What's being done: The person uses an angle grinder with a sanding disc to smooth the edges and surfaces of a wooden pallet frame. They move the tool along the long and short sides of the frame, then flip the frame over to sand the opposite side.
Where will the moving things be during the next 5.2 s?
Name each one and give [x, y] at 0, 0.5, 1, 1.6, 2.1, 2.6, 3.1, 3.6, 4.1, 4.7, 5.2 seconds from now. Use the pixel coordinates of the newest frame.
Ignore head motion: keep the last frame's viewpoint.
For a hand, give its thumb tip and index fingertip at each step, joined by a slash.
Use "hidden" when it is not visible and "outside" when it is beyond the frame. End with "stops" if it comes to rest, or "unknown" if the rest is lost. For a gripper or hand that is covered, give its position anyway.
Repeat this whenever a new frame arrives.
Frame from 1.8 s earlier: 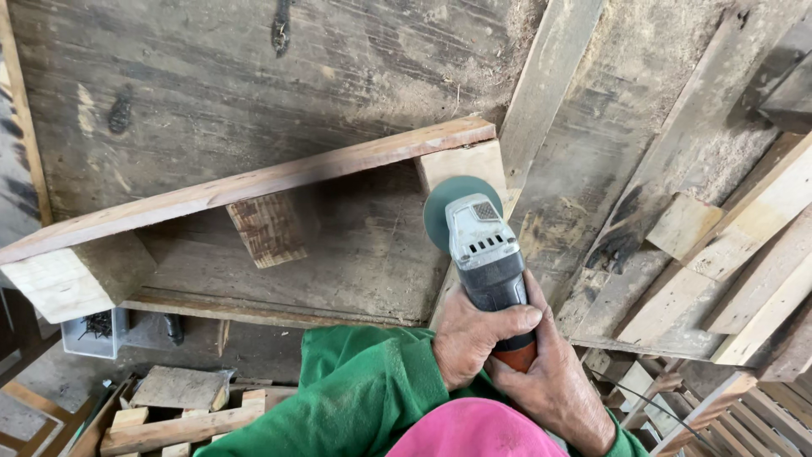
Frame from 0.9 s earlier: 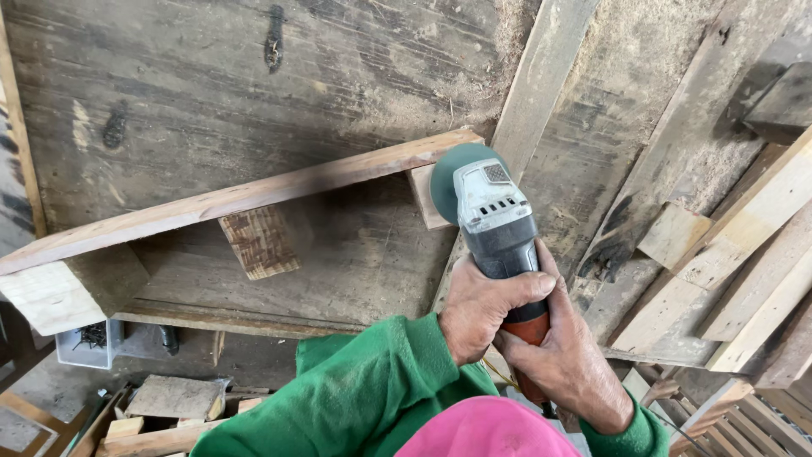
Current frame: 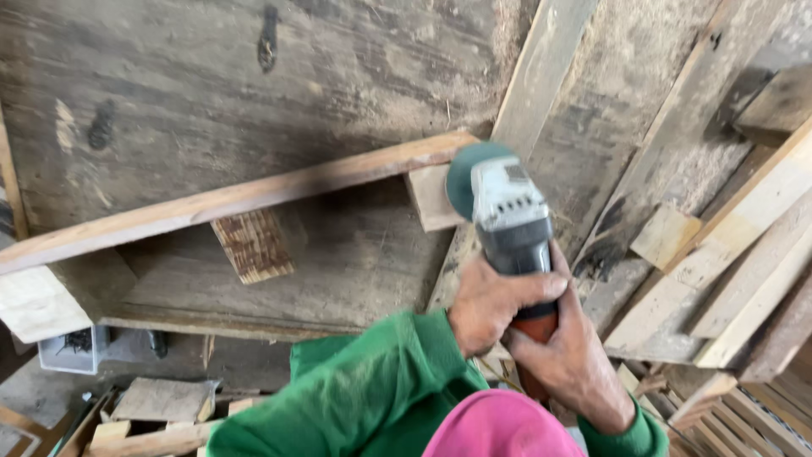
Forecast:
angle grinder with green sanding disc: [515, 241] [497, 259] [465, 255] [471, 235] [496, 273] [462, 317] [486, 311] [524, 297] [367, 345] [266, 321] [382, 328]
left hand: [555, 292]/[550, 270] [547, 282]/[540, 252] [508, 287]/[500, 259] [512, 283]/[510, 260] [532, 316]/[524, 284] [499, 354]/[489, 319] [522, 350]/[516, 316] [554, 347]/[547, 300] [389, 404]/[387, 350] [292, 365]/[305, 332] [381, 406]/[394, 350]
right hand: [506, 334]/[549, 246] [497, 331]/[529, 235] [482, 343]/[508, 238] [481, 329]/[519, 236] [494, 363]/[537, 274] [469, 393]/[498, 304] [488, 375]/[521, 296] [506, 367]/[549, 294] [366, 420]/[411, 332] [269, 410]/[312, 311] [368, 393]/[410, 328]

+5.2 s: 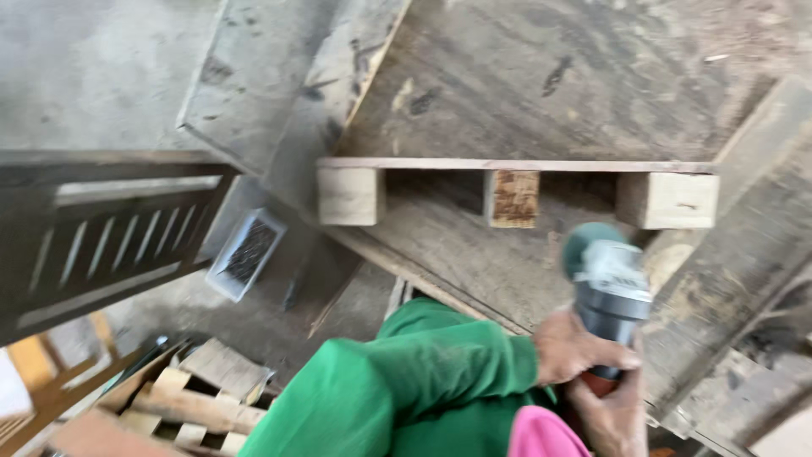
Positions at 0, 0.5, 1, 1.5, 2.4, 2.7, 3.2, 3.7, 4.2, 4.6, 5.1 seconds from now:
angle grinder with green sanding disc: [612, 308] [676, 336] [725, 372] [738, 375] [727, 331] [728, 330] [687, 304] [735, 347] [625, 320] [562, 283] [539, 284]
wooden pallet frame with three blocks: [513, 171] [513, 171] [543, 182] outside [528, 144] [530, 184] [512, 158] [505, 201] [502, 192] stops
left hand: [630, 360]/[628, 327] [603, 281]/[592, 265] [623, 186]/[599, 179] outside [560, 182]/[525, 113] [549, 240]/[547, 220] [509, 214]/[509, 136] [490, 265]/[507, 190] [543, 344]/[528, 315] [602, 309]/[591, 286] [565, 304]/[562, 292]
right hand: [565, 371]/[615, 326] [634, 360]/[661, 325] [688, 385]/[704, 361] [705, 389]/[715, 363] [692, 356]/[694, 326] [691, 356]/[696, 325] [655, 337]/[662, 307] [690, 371]/[686, 347] [587, 343]/[614, 308] [552, 344]/[578, 278] [523, 357]/[557, 290]

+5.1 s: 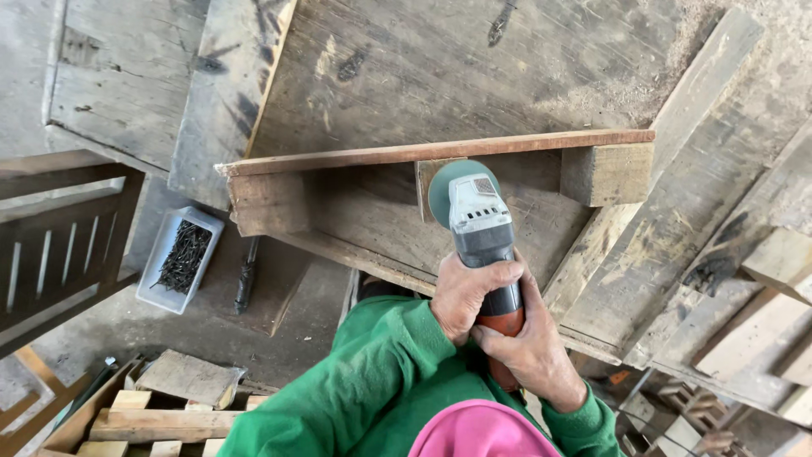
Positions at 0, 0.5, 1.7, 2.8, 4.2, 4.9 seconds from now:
angle grinder with green sanding disc: [486, 250] [465, 250] [448, 239] [465, 262] [484, 241] [470, 268]
left hand: [514, 270]/[510, 256] [492, 273]/[493, 263] [472, 268]/[472, 258] [493, 282]/[493, 271] [514, 262]/[512, 246] [495, 276]/[496, 262]
right hand: [476, 331]/[505, 253] [445, 331]/[486, 259] [437, 329]/[466, 269] [459, 343]/[486, 270] [497, 325]/[507, 253] [489, 339]/[495, 247]

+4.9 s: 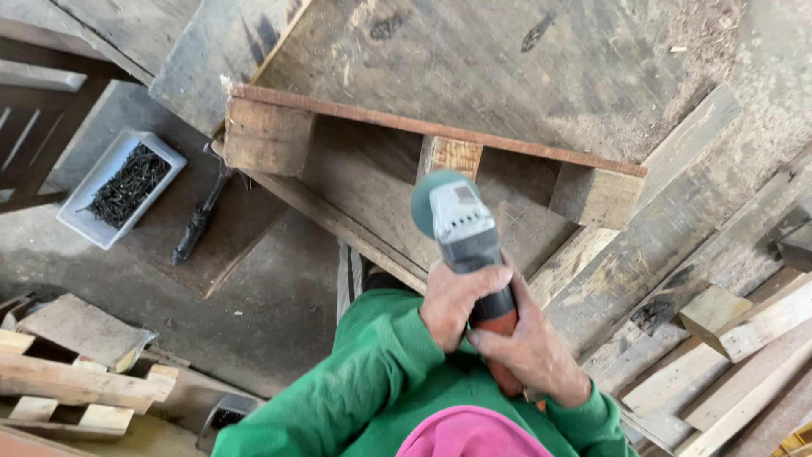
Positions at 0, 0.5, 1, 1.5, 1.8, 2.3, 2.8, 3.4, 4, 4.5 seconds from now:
angle grinder with green sanding disc: [472, 256] [468, 238] [476, 225] [467, 267] [458, 282] [463, 288] [485, 288] [478, 264] [469, 274] [475, 261]
left hand: [501, 268]/[500, 256] [497, 265]/[497, 253] [502, 244]/[500, 231] [496, 288]/[494, 272] [486, 302]/[480, 277] [491, 311]/[487, 288] [512, 312]/[509, 290] [509, 286]/[505, 272] [498, 295]/[495, 276] [506, 283]/[504, 268]
right hand: [473, 330]/[497, 244] [473, 328]/[491, 251] [473, 308]/[497, 227] [469, 348]/[488, 266] [461, 357]/[484, 272] [467, 359]/[488, 277] [479, 358]/[506, 278] [472, 341]/[497, 263] [467, 348]/[490, 270] [470, 338]/[492, 260]

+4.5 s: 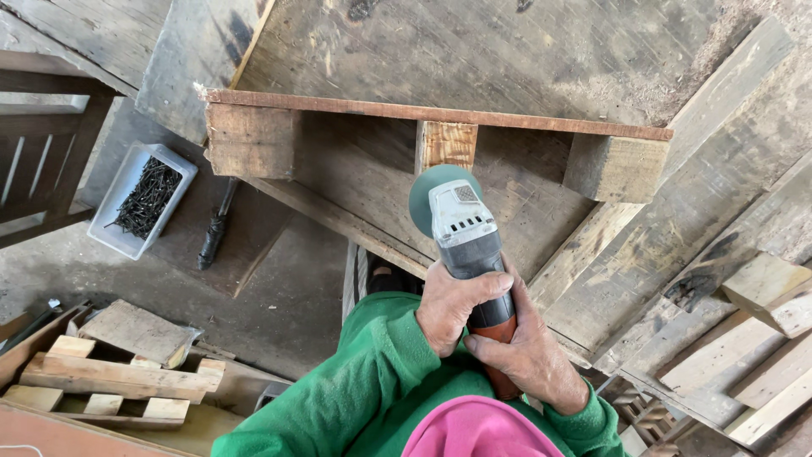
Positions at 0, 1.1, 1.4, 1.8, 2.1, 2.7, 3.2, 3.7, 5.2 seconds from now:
angle grinder with green sanding disc: [472, 258] [464, 252] [465, 258] [470, 266] [453, 268] [445, 239] [407, 210] [401, 241] [484, 266]
left hand: [504, 281]/[503, 264] [497, 285]/[496, 266] [494, 290]/[494, 274] [496, 292]/[493, 269] [483, 289]/[482, 268] [474, 264]/[476, 250] [417, 233]/[453, 231] [411, 260]/[443, 252] [516, 296]/[510, 275]
right hand: [472, 341]/[494, 253] [464, 344]/[492, 261] [459, 345]/[493, 258] [462, 347]/[497, 263] [453, 347]/[482, 258] [444, 330]/[478, 240] [400, 308]/[450, 212] [396, 339]/[442, 238] [476, 350]/[510, 266]

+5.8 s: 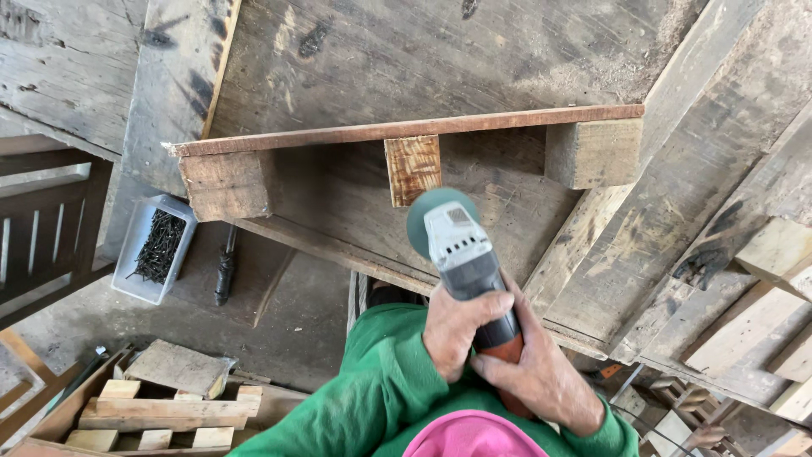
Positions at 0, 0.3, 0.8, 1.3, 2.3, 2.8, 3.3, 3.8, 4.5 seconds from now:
angle grinder with green sanding disc: [472, 278] [468, 267] [465, 273] [458, 240] [471, 150] [438, 144] [386, 142] [343, 175] [236, 204]
left hand: [504, 295]/[503, 277] [497, 289]/[496, 269] [497, 286]/[493, 269] [482, 263]/[486, 251] [504, 160]/[497, 141] [466, 147]/[461, 129] [411, 147]/[409, 127] [357, 187]/[358, 170] [247, 209]/[260, 191]
right hand: [475, 356]/[499, 265] [473, 352]/[497, 259] [471, 350]/[492, 259] [459, 324]/[488, 244] [493, 220]/[498, 129] [473, 212]/[466, 116] [419, 218]/[411, 121] [363, 259]/[380, 181] [270, 281]/[270, 185]

